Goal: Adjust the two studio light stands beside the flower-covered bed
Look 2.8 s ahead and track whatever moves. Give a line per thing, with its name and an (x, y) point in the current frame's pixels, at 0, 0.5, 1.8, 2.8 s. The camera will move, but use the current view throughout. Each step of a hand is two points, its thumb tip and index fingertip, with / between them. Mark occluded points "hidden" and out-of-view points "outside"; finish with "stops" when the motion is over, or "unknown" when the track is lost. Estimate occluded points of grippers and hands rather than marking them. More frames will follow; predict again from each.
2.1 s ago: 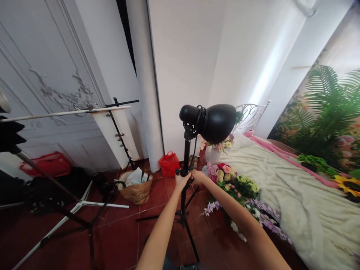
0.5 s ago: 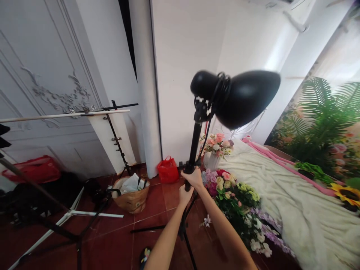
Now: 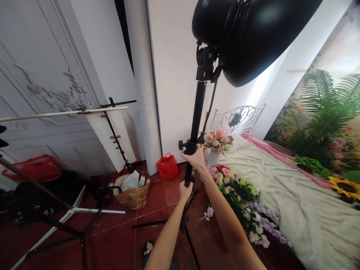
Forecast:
right hand: (183, 152)/(187, 149) (184, 154)/(188, 151) (197, 182)/(197, 184) (194, 185)/(199, 190)

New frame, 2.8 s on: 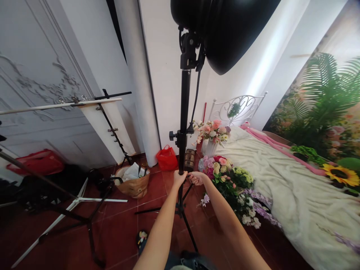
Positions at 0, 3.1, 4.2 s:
left hand: (187, 172)/(186, 175) outside unknown
right hand: (188, 173)/(191, 177) outside unknown

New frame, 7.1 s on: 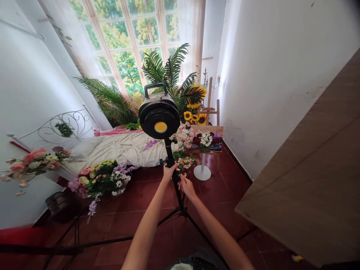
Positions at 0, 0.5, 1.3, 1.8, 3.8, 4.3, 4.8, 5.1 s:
black light stand with dome reflector lamp: (14, 248) (14, 248) (14, 248) (14, 248) (14, 248) outside outside outside
left hand: (178, 163)/(176, 166) (178, 164)/(176, 166) (180, 164)/(177, 168) (176, 165)/(174, 167) outside outside outside outside

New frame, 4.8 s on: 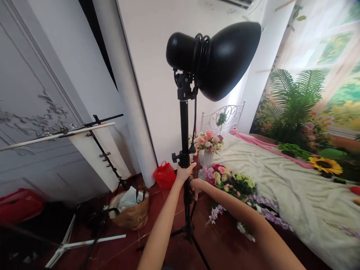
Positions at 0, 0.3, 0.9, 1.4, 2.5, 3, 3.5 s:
black light stand with dome reflector lamp: (185, 154) (184, 154) (183, 154) (183, 152) hidden (183, 160) (184, 183)

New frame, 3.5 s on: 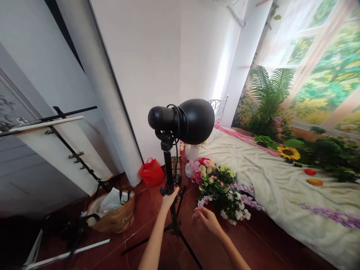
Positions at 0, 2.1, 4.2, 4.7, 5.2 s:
black light stand with dome reflector lamp: (170, 182) (169, 185) (174, 189) stops

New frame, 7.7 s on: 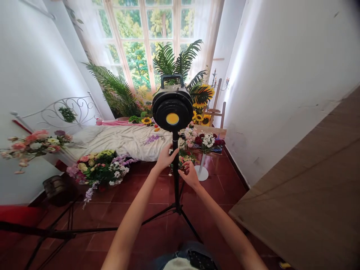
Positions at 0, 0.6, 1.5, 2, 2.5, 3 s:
black light stand with yellow-chip LED head: (175, 149) (175, 149) (174, 117) (174, 126) (174, 130) (174, 131)
right hand: (181, 170)/(185, 166) (168, 156)/(171, 157) (165, 123)/(167, 124) (166, 132)/(168, 132) (182, 176)/(185, 176) (184, 173)/(179, 179)

